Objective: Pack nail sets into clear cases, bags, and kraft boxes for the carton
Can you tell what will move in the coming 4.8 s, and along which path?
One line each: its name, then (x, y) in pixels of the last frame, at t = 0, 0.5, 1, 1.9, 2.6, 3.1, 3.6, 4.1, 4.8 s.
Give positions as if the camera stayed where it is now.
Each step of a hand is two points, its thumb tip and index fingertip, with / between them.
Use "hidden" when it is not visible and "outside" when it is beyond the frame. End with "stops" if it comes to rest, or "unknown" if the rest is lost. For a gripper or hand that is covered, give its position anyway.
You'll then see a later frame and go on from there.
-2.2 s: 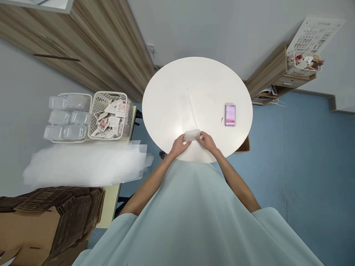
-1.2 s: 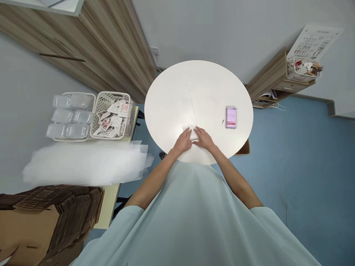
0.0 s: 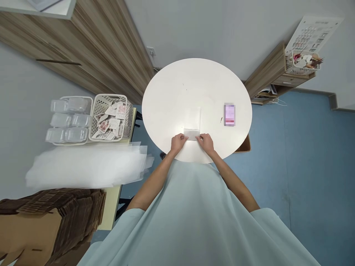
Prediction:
white translucent foam wrap: (192, 126) (193, 126) (192, 132) (192, 130) (193, 134) (193, 141) (190, 136) (189, 132) (176, 139)
left hand: (188, 137)/(186, 139) (189, 136)/(192, 128) (192, 149)/(195, 141) (190, 136)/(188, 138) (190, 138)/(192, 131) (191, 151)/(192, 141) (191, 138)/(187, 139) (188, 136)/(184, 133) (171, 141)/(171, 138)
right hand: (197, 136)/(198, 140) (198, 135)/(195, 130) (196, 148)/(194, 140) (196, 134)/(197, 136) (194, 140)/(193, 130) (193, 150)/(193, 141) (194, 134)/(194, 133) (196, 132)/(192, 128) (179, 146)/(180, 146)

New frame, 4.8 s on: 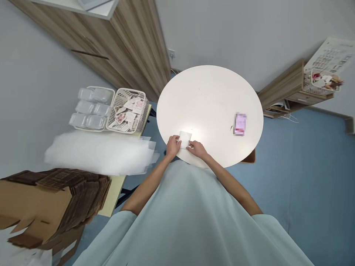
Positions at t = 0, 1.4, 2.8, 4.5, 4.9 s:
white translucent foam wrap: (185, 140) (176, 138) stops
small kraft mailer box: (33, 208) (33, 208) (32, 204) (204, 131) (204, 131)
left hand: (180, 141)/(180, 138) (70, 197)/(72, 191) (32, 222)/(47, 207) (203, 149)/(212, 148) (193, 150)/(197, 139)
right hand: (187, 147)/(188, 147) (129, 170)/(132, 169) (92, 195)/(86, 192) unknown

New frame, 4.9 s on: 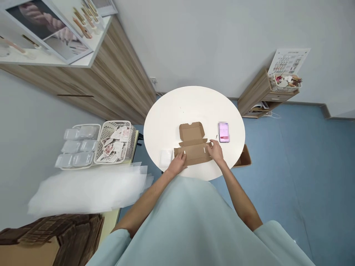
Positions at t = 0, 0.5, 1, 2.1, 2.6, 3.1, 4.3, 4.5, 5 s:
left hand: (186, 166)/(188, 154) (182, 165)/(186, 157) (181, 162)/(182, 155) (186, 157)/(183, 156) (183, 158)/(182, 159) (183, 158)/(183, 159) (182, 158)/(179, 160) (170, 158)/(162, 157) (169, 160)/(163, 159)
right hand: (208, 145)/(209, 141) (196, 146)/(199, 139) (198, 168)/(200, 146) (197, 165)/(199, 146) (197, 165)/(199, 146) (211, 158)/(211, 158) (205, 157)/(207, 159) (206, 158)/(208, 162) (206, 159)/(207, 163)

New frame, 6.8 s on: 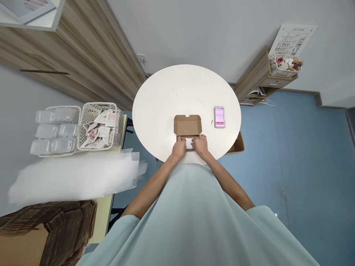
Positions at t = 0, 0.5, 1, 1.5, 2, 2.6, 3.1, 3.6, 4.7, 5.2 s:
small kraft mailer box: (188, 132) (188, 132) (188, 134) (187, 132) (187, 139) (187, 140) (187, 144) (188, 143) (191, 144) (191, 145)
left hand: (183, 146)/(186, 142) (185, 146)/(187, 142) (175, 128)/(170, 122) (177, 127)/(172, 116) (179, 144)/(177, 132) (176, 151)/(177, 142) (177, 156)/(179, 149) (175, 153)/(175, 145) (179, 143)/(178, 144) (179, 145)/(177, 145)
right hand: (193, 143)/(192, 144) (194, 142)/(193, 142) (198, 126)/(200, 122) (197, 125)/(201, 117) (197, 145)/(197, 132) (199, 151)/(199, 143) (199, 154)/(197, 150) (199, 152)/(198, 150) (203, 142)/(203, 146) (202, 144)/(204, 148)

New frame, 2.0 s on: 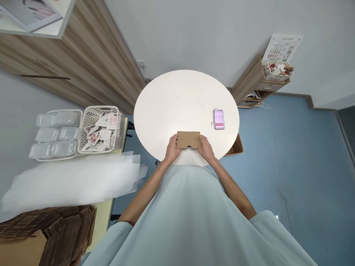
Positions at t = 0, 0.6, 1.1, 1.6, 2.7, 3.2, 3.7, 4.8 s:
small kraft mailer box: (189, 140) (188, 141) (189, 145) (189, 144) (192, 145) (192, 146) (192, 146) (193, 153)
left hand: (181, 145)/(178, 133) (178, 152)/(178, 143) (179, 157)/(181, 150) (177, 155)/(177, 146) (181, 144)/(180, 145) (181, 146)/(179, 146) (181, 146)/(180, 146) (183, 158)/(183, 156)
right hand: (198, 146)/(198, 133) (200, 151)/(200, 143) (201, 154)/(198, 150) (200, 153)/(199, 150) (204, 142)/(204, 147) (203, 144)/(205, 149) (203, 144)/(204, 147) (204, 157)/(203, 156)

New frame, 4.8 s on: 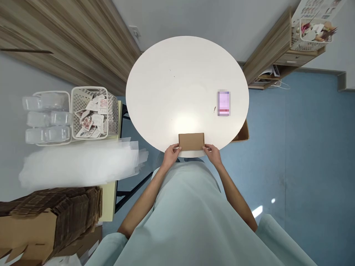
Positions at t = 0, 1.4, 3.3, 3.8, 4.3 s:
small kraft mailer box: (191, 142) (250, 166) (228, 131) (226, 131) (241, 125)
left hand: (180, 147)/(180, 144) (243, 175)/(233, 165) (229, 134)/(226, 133) (228, 136)/(226, 134) (247, 139)/(245, 139)
right hand: (203, 147)/(202, 145) (271, 179)/(265, 168) (228, 136)/(228, 135) (225, 137)/(224, 136) (249, 139)/(249, 139)

